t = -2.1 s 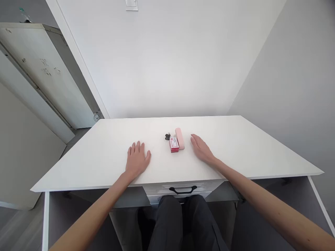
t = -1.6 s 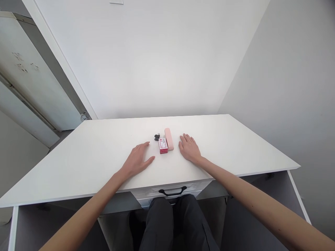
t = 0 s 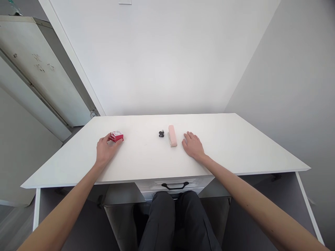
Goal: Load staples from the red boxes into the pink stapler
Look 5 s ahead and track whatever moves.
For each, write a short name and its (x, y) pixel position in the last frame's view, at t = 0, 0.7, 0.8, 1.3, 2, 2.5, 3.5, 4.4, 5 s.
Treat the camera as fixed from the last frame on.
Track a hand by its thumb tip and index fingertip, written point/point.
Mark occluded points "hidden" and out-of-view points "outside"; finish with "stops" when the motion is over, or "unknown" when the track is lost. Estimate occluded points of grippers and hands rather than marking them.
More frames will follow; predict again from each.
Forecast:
red and white staple box: (118, 140) (129, 131) stops
left hand: (122, 140)/(112, 134) (119, 141)/(106, 135) (121, 141)/(108, 134) (158, 141)/(161, 131) (142, 128)/(135, 123) (162, 141)/(167, 137) (169, 136)/(168, 137) (171, 139)/(170, 137) (171, 139)/(171, 140)

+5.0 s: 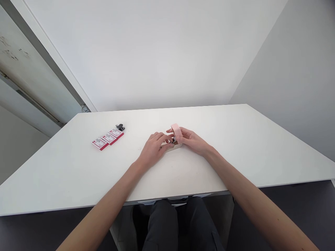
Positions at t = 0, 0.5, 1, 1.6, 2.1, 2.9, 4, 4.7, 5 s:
pink stapler: (176, 137) (174, 140) (175, 140) (175, 140) (174, 140) (175, 142) stops
left hand: (172, 144)/(171, 144) (172, 145)/(173, 146) (172, 145)/(173, 146) (174, 148)/(173, 148) (171, 146)/(175, 146) (170, 146)/(174, 147) (170, 138)/(168, 140) (150, 129)/(151, 130) (147, 131)/(151, 131)
right hand: (176, 137)/(169, 132) (176, 141)/(168, 139) (176, 141)/(168, 137) (177, 142)/(168, 138) (176, 143)/(170, 141) (178, 143)/(170, 141) (179, 141)/(169, 136) stops

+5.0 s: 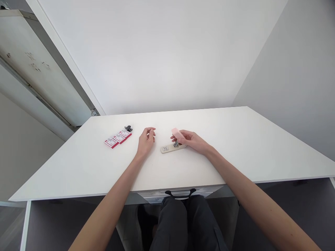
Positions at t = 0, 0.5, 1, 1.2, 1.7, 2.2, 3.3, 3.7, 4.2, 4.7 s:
pink stapler: (176, 141) (175, 139) (157, 130) (142, 127) (131, 125) stops
red and white staple box: (111, 142) (111, 142) (111, 142) (111, 142) (111, 142) (111, 142) (128, 144) (144, 138) (136, 139) (140, 140)
left hand: (153, 130)/(156, 131) (151, 131)/(154, 131) (144, 138)/(147, 140) (142, 139)/(145, 142) (132, 137)/(132, 137) (138, 140)/(135, 137) (133, 151)/(118, 139) (135, 136)/(137, 133) (126, 134)/(131, 137) (131, 137)/(134, 140)
right hand: (177, 140)/(172, 136) (175, 140)/(173, 138) (159, 133)/(158, 121) (144, 130)/(143, 118) (138, 125)/(139, 120) (138, 148)/(137, 141) (137, 148)/(136, 145) (145, 135)/(140, 137) (146, 136)/(143, 138) (147, 134)/(146, 136)

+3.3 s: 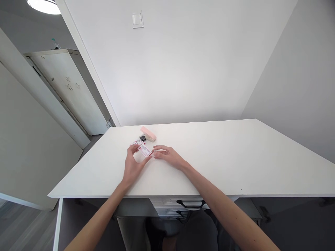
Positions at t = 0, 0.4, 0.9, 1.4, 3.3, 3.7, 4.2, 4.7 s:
red and white staple box: (145, 151) (159, 145) (152, 146) (156, 147) (158, 147) (155, 148) (127, 150) (129, 150)
left hand: (150, 156)/(138, 145) (153, 143)/(154, 141) (146, 141)/(149, 144) (150, 143)/(151, 147) (162, 153)/(158, 140) (159, 153)/(152, 144) (134, 154)/(124, 148) (133, 156)/(119, 148)
right hand: (155, 153)/(153, 151) (162, 142)/(157, 144) (162, 143)/(159, 145) (163, 142)/(162, 143) (159, 148)/(158, 145) (163, 144)/(159, 147) (167, 151)/(165, 154) (191, 156)/(189, 157)

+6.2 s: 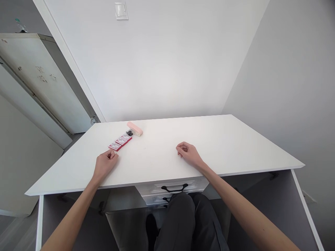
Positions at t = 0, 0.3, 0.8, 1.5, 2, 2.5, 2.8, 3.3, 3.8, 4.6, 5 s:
pink stapler: (135, 128) (135, 128) (135, 128) (135, 128) (135, 128) (135, 128) (135, 128) (159, 136) (176, 145) (167, 137) (168, 136)
left hand: (116, 157)/(108, 160) (116, 157)/(108, 160) (116, 156)/(107, 159) (116, 157)/(107, 161) (120, 157)/(113, 161) (139, 143)/(136, 138) (140, 139)/(137, 134) (157, 147)/(158, 145) (166, 150)/(167, 148) (165, 137)/(162, 142) (167, 139)/(163, 143)
right hand: (177, 148)/(178, 150) (177, 148)/(177, 150) (176, 146)/(176, 149) (175, 147)/(175, 151) (175, 147)/(176, 150) (175, 147)/(176, 150) (176, 147)/(176, 150) (177, 144)/(177, 145) (176, 147)/(177, 143) (167, 136)/(167, 136) (168, 135)/(168, 134)

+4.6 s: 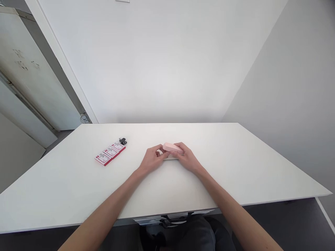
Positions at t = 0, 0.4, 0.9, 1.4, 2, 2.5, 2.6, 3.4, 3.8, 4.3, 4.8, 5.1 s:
pink stapler: (172, 151) (174, 150) (175, 150) (179, 151) (178, 151) (179, 151) (178, 151) (183, 151) stops
red and white staple box: (103, 158) (103, 158) (103, 158) (103, 158) (103, 158) (103, 158) (103, 158) hidden hidden hidden (155, 179) (156, 179)
red and white staple box: (110, 152) (110, 152) (110, 152) (110, 152) (110, 152) (110, 152) (110, 152) (110, 153) (112, 154) (153, 176) (164, 178) (165, 176)
red and white staple box: (118, 146) (118, 146) (118, 146) (118, 146) (118, 146) (118, 146) (118, 146) (117, 148) (119, 149) (163, 174) (178, 177) (180, 173)
left hand: (171, 152)/(166, 156) (173, 154)/(167, 158) (174, 156)/(172, 154) (169, 155)/(168, 153) (166, 151)/(165, 150) (167, 150)/(165, 149) (168, 151)/(165, 148) (121, 152)/(107, 145) (123, 153)/(110, 145) (161, 184)/(157, 163) (166, 187)/(167, 167) (169, 184)/(168, 165)
right hand: (173, 151)/(172, 149) (175, 149)/(173, 147) (178, 146)/(175, 146) (191, 138)/(187, 138) (197, 142)/(199, 139) (196, 147)/(198, 142) (196, 147)/(197, 142) (201, 152)/(208, 146) (205, 168)/(214, 161) (186, 183)/(184, 175) (176, 186)/(175, 168) (180, 180)/(179, 165)

